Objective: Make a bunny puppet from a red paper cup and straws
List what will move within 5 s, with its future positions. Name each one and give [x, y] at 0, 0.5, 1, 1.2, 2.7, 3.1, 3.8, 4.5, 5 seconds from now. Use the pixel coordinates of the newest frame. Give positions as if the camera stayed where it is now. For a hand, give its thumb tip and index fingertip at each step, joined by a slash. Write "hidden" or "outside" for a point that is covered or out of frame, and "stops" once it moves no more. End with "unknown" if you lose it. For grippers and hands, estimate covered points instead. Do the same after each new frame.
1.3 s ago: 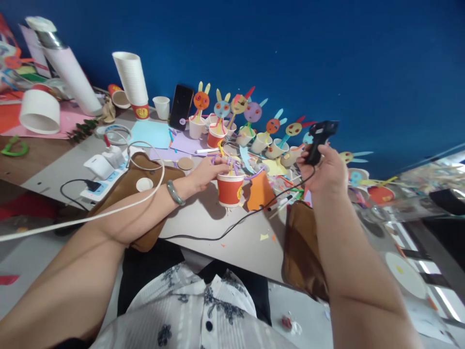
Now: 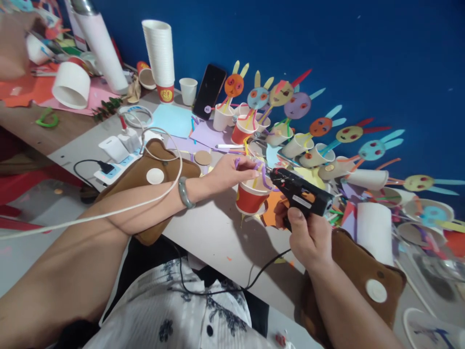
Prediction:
red paper cup with straws: [251, 196] [253, 199] [252, 197] [252, 197] [251, 200] [251, 200] [249, 195] [251, 190] [243, 185]
black hot glue gun: [300, 194] [296, 193] [295, 191] [295, 192] [294, 193] [294, 193] [316, 185] [256, 223] [330, 180]
left hand: [263, 175]/[261, 174] [264, 178]/[253, 171] [265, 179]/[252, 173] [266, 180]/[253, 173] [263, 178]/[253, 174] [266, 181]/[254, 174] [258, 173]/[248, 168] [256, 175]/[248, 169] [253, 170]/[247, 165]
right hand: [289, 205]/[277, 220] [287, 203]/[276, 220] [286, 203]/[276, 219] [286, 203]/[276, 221] [285, 203]/[275, 218] [284, 203]/[276, 221] [315, 195]/[293, 196] [255, 235]/[254, 209] [305, 191]/[310, 196]

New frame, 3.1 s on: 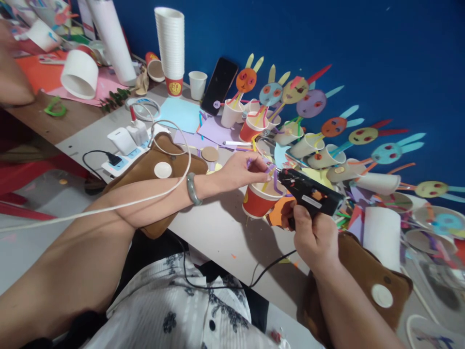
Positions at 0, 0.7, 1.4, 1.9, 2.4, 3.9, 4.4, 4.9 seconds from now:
red paper cup with straws: [260, 199] [258, 193] [259, 188] [251, 183] [253, 179] [258, 198] stops
black hot glue gun: [309, 194] [331, 186] [256, 218] [340, 181] [339, 184] [306, 193] [309, 191] [309, 190]
left hand: [277, 180]/[264, 173] [269, 171]/[259, 166] [266, 174]/[258, 168] [263, 169]/[257, 163] [260, 167]/[257, 159] [267, 174]/[262, 176] stops
right hand: [296, 203]/[285, 221] [329, 196]/[304, 196] [264, 234]/[265, 209] [317, 192]/[322, 197] [316, 202]/[320, 200] [296, 202]/[293, 212] [301, 201]/[295, 219] [297, 200]/[293, 216]

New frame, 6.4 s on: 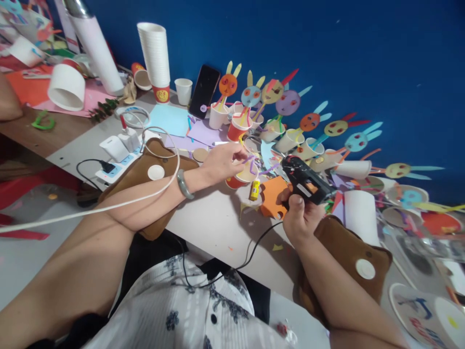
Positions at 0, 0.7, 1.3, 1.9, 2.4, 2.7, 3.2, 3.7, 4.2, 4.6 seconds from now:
black hot glue gun: [304, 181] [281, 183] [270, 190] [276, 206] [275, 206] [274, 203] [279, 210] [278, 204] stops
translucent glue stick: hidden hidden hidden hidden [318, 173] [308, 181] [305, 191] [292, 217] [303, 226] [323, 222]
light blue paper scrap: [266, 153] [266, 153] [266, 153] [266, 153] [320, 146] [298, 153] [300, 158] [286, 171] [283, 180] [280, 179]
left hand: [241, 165]/[244, 160] [282, 216]/[272, 196] [277, 207]/[269, 204] [266, 227]/[260, 220] [269, 226]/[260, 218] [270, 223]/[262, 216] [270, 233]/[269, 225] [269, 229]/[270, 220] [270, 227]/[272, 218] [269, 228]/[275, 217]
right hand: [294, 194]/[285, 198] [272, 208]/[290, 195] [260, 228]/[271, 201] [290, 181]/[290, 185] [309, 183]/[318, 194] [307, 192]/[318, 198] [298, 201]/[304, 204] [288, 230]/[290, 233] [308, 238]/[304, 243] [325, 238]/[322, 244]

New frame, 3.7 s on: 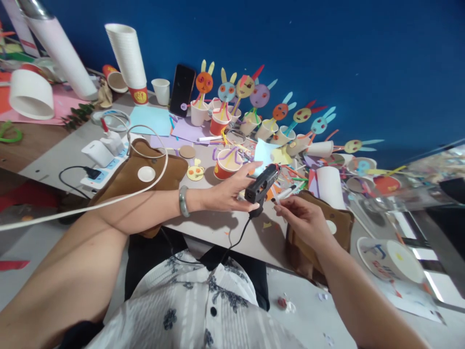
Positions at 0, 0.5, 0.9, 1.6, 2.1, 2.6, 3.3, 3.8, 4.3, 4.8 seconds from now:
black hot glue gun: [262, 184] [261, 184] [260, 185] [261, 193] [263, 204] [263, 205] [263, 207] [262, 203] stops
translucent glue stick: [275, 195] [284, 201] [300, 195] [282, 188] [276, 202] [278, 200] [278, 202] [278, 202] [293, 194] [297, 195]
light blue paper scrap: [264, 154] [263, 163] [261, 163] [261, 163] [248, 163] [252, 162] [255, 162] [251, 163] stops
orange paper piece: [272, 190] [272, 190] [272, 190] [272, 190] [264, 174] [263, 183] [270, 180] stops
left hand: [257, 207]/[257, 200] [257, 205]/[258, 198] [257, 206]/[260, 197] [255, 215]/[260, 205] [254, 231]/[269, 211] [250, 227]/[264, 212] [250, 228]/[257, 214] [249, 224]/[267, 207] [249, 221]/[264, 205] [246, 221]/[256, 212]
right hand: [273, 206]/[275, 209] [289, 209]/[288, 216] [303, 207]/[302, 214] [278, 202]/[280, 206] [267, 201]/[268, 205] [273, 201]/[271, 207] [271, 204]/[270, 207] [278, 201]/[274, 209] [293, 201]/[286, 204] [298, 203]/[290, 207]

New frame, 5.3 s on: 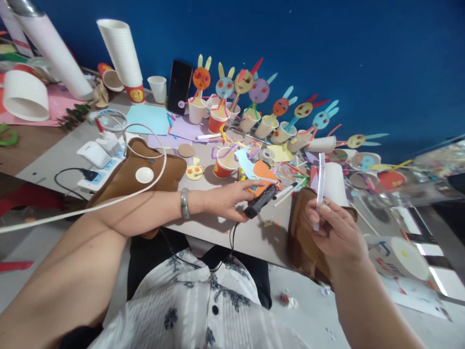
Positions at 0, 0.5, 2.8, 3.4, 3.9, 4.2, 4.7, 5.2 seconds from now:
black hot glue gun: [262, 201] [262, 196] [258, 174] [259, 174] [261, 177] stops
translucent glue stick: [320, 190] [312, 191] [280, 217] [278, 218] [277, 220] [275, 222] [274, 223] [268, 226]
light blue paper scrap: [245, 163] [254, 172] [252, 203] [252, 203] [252, 203] [252, 203] [252, 203] hidden
left hand: [246, 218]/[254, 210] [251, 215]/[249, 209] [255, 195]/[243, 190] [252, 194]/[247, 185] [254, 198]/[245, 190] [256, 199]/[246, 189] [255, 197]/[245, 191] [257, 201]/[243, 196]
right hand: [316, 201]/[308, 205] [307, 206]/[301, 210] [283, 237]/[277, 240] [279, 233]/[277, 240] [280, 228]/[276, 239] [274, 228]/[269, 236] [270, 225]/[266, 233] [263, 229]/[258, 236]

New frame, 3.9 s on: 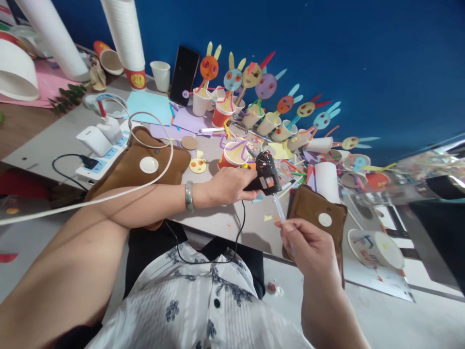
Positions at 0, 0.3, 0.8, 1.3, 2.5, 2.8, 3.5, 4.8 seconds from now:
translucent glue stick: [280, 214] [279, 216] [278, 217] [272, 220] [273, 217] [274, 219] [260, 225] [277, 227]
left hand: [258, 193]/[249, 184] [261, 194]/[250, 184] [259, 192]/[250, 185] [261, 196]/[248, 191] [260, 193]/[250, 186] [259, 195]/[250, 186] [260, 196]/[251, 186] [268, 199]/[250, 192]
right hand: [284, 222]/[279, 232] [279, 221]/[272, 229] [275, 218]/[269, 227] [268, 222]/[261, 229] [270, 212]/[265, 219] [267, 209]/[269, 211] [266, 206]/[259, 211] [264, 202]/[263, 200]

